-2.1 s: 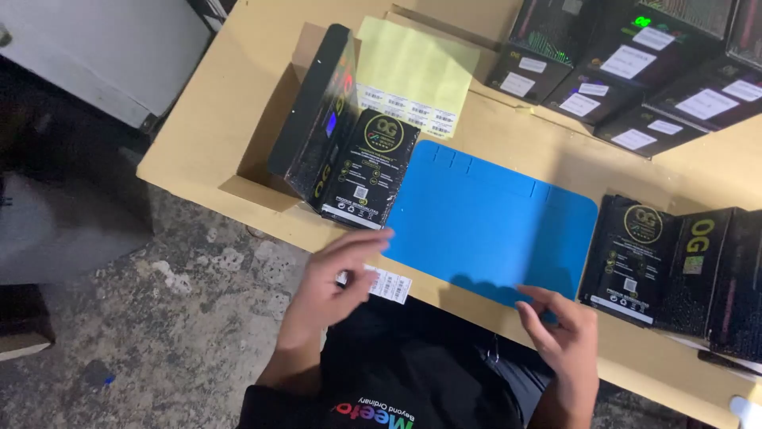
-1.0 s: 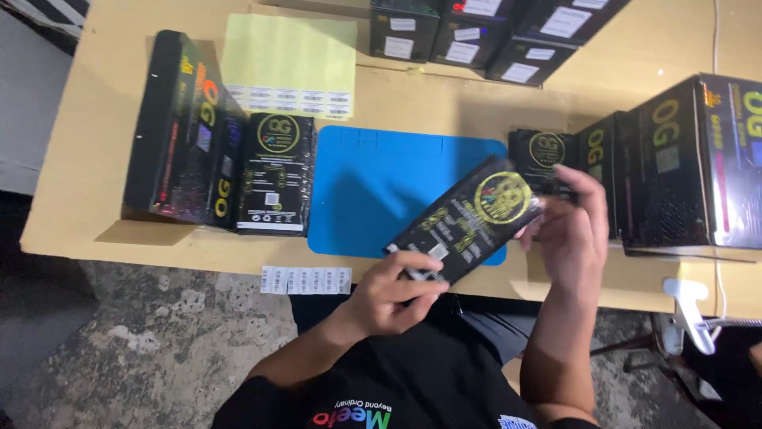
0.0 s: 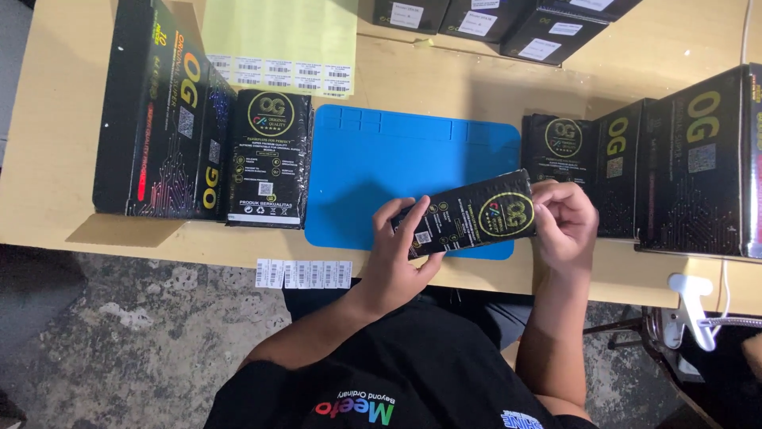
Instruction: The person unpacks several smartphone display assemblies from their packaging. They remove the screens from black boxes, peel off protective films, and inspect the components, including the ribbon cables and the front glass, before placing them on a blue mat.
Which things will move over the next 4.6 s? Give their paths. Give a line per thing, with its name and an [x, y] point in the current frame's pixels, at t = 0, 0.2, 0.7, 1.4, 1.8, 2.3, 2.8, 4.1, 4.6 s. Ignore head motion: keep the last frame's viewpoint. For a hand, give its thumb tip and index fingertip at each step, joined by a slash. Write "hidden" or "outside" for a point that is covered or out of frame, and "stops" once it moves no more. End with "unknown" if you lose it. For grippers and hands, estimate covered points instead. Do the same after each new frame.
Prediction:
black OG pouch: [464, 216] [466, 220] [469, 218] [442, 177] [451, 200] [471, 189] stops
smartphone display assembly: hidden hidden [560, 208] [581, 152] [571, 170] [517, 227] [444, 189] [433, 185] [433, 185]
left hand: [438, 251]/[426, 201] [436, 252]/[429, 203] [436, 249]/[430, 208] [449, 253]/[447, 214] [447, 250]/[447, 233] [443, 263]/[473, 221] [417, 262]/[418, 194] [418, 233]/[416, 183] [415, 229]/[412, 177]
right hand: [535, 205]/[536, 204] [525, 212]/[514, 209] [584, 219]/[573, 227] [635, 188]/[603, 171] [640, 183]/[590, 181] [547, 181]/[557, 222] [479, 233]/[482, 217] [447, 295]/[427, 261] [451, 298]/[429, 261]

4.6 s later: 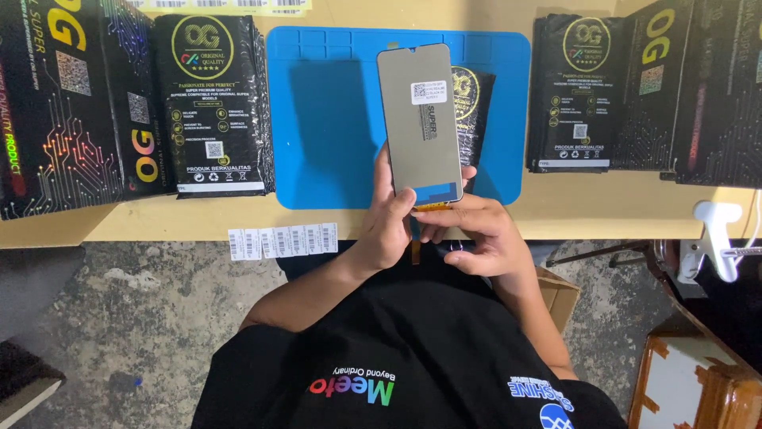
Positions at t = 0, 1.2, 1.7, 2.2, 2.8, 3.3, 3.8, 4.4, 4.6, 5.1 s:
left hand: [401, 186]/[395, 118] [397, 207]/[395, 132] [395, 208]/[394, 130] [398, 198]/[395, 128] [404, 199]/[394, 131] [402, 195]/[394, 127] [398, 202]/[389, 132] [398, 192]/[390, 126] [401, 189]/[393, 122] [401, 193]/[406, 134]
right hand: [449, 261]/[422, 219] [452, 271]/[426, 226] [449, 269]/[425, 223] [457, 271]/[427, 224] [459, 263]/[425, 226] [453, 261]/[426, 226] [433, 294]/[411, 241] [448, 344]/[418, 310] [447, 321]/[435, 292] [436, 246]/[436, 221]

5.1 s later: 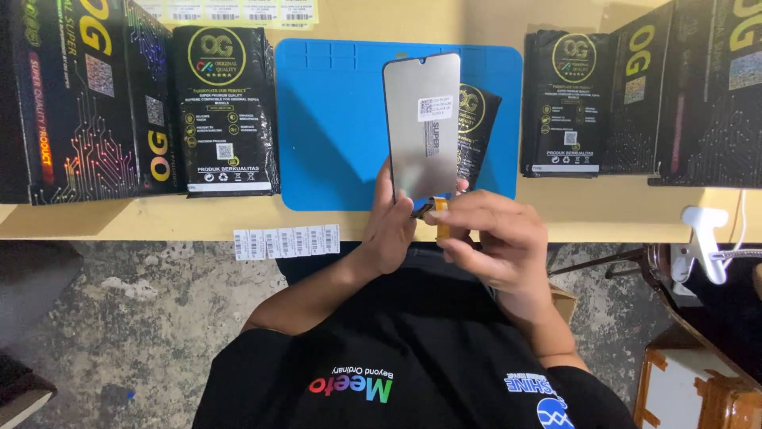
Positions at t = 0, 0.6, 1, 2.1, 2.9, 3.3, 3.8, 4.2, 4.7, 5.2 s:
smartphone display assembly: [423, 131] [423, 134] [426, 136] [423, 133] [422, 133] [421, 131] [421, 138] [426, 142] [446, 164] [478, 210]
left hand: [401, 193]/[406, 139] [418, 215]/[402, 150] [431, 219]/[394, 145] [418, 196]/[391, 135] [416, 194]/[385, 136] [430, 201]/[397, 133] [435, 204]/[412, 146] [437, 202]/[402, 126] [435, 227]/[425, 146] [451, 263]/[457, 169]
right hand: [435, 241]/[435, 216] [437, 215]/[438, 199] [436, 219]/[438, 195] [406, 210]/[483, 138] [431, 213]/[498, 141] [439, 209]/[496, 145] [416, 211]/[492, 146] [440, 221]/[455, 203] [460, 252]/[448, 246] [538, 210]/[520, 198]

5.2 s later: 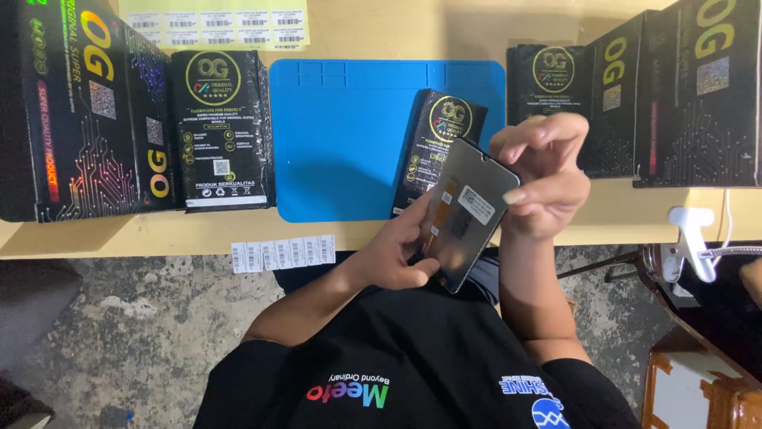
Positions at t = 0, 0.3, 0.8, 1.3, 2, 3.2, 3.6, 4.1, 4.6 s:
smartphone display assembly: [466, 214] [469, 219] [467, 212] [439, 172] [459, 152] [435, 221] [426, 243] [422, 242] [484, 175]
left hand: [442, 267]/[444, 176] [440, 269]/[446, 189] [440, 263]/[445, 181] [435, 225]/[414, 149] [465, 239]/[422, 151] [447, 269]/[467, 277] [411, 243]/[432, 244] [400, 239]/[414, 230] [448, 260]/[462, 254]
right hand: [520, 212]/[504, 202] [539, 197]/[491, 172] [540, 186]/[493, 161] [473, 171]/[483, 133] [444, 178]/[494, 105] [439, 255]/[434, 151] [434, 281]/[411, 181] [431, 279]/[412, 183] [463, 222]/[482, 112]

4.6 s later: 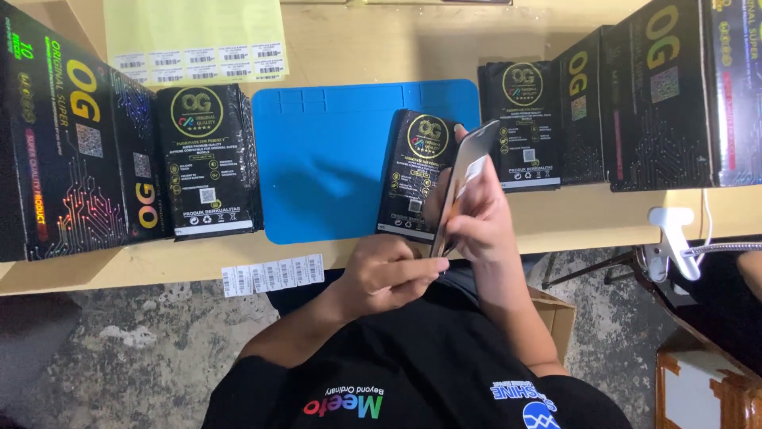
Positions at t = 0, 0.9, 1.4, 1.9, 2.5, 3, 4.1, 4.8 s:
smartphone display assembly: [462, 191] [464, 185] [445, 170] [440, 171] [426, 150] [454, 179] [444, 181] [423, 177]
clear printed protective film: hidden hidden [445, 170] [443, 170] [434, 221] [490, 221] [447, 228] [445, 220]
left hand: [433, 274]/[445, 268] [412, 231]/[423, 226] [410, 229]/[397, 218] [420, 234]/[417, 221] [403, 227]/[397, 202] [410, 243]/[407, 202] [378, 223]/[373, 201] [371, 228]/[363, 205]
right hand: [445, 236]/[457, 131] [530, 154]/[477, 135] [528, 150]/[520, 130] [502, 119]/[502, 119] [483, 260]/[479, 256] [548, 205]/[547, 206] [517, 216]/[521, 216] [503, 211]/[501, 214]

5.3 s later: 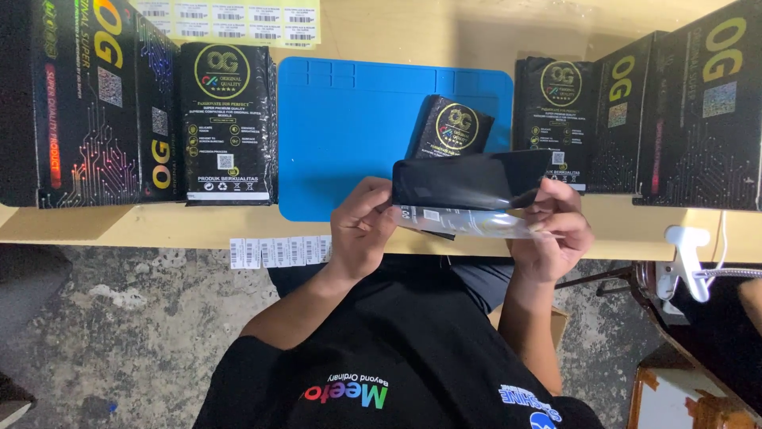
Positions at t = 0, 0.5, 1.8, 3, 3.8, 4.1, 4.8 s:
smartphone display assembly: [470, 180] [470, 182] [466, 191] [475, 232] [433, 216] [421, 214] [442, 221]
clear printed protective film: [467, 222] [465, 226] [467, 192] [475, 233] [437, 196] [428, 195] [453, 204]
left hand: [391, 212]/[389, 192] [391, 198]/[393, 170] [396, 209]/[394, 175] [408, 215]/[425, 208] [347, 202]/[365, 204] [344, 200]/[360, 198] [377, 213]/[389, 205]
right hand: [541, 230]/[541, 229] [540, 248]/[537, 240] [539, 208]/[552, 204] [552, 240]/[550, 241] [524, 183]/[524, 183] [507, 186]/[508, 184] [543, 191]/[533, 187]

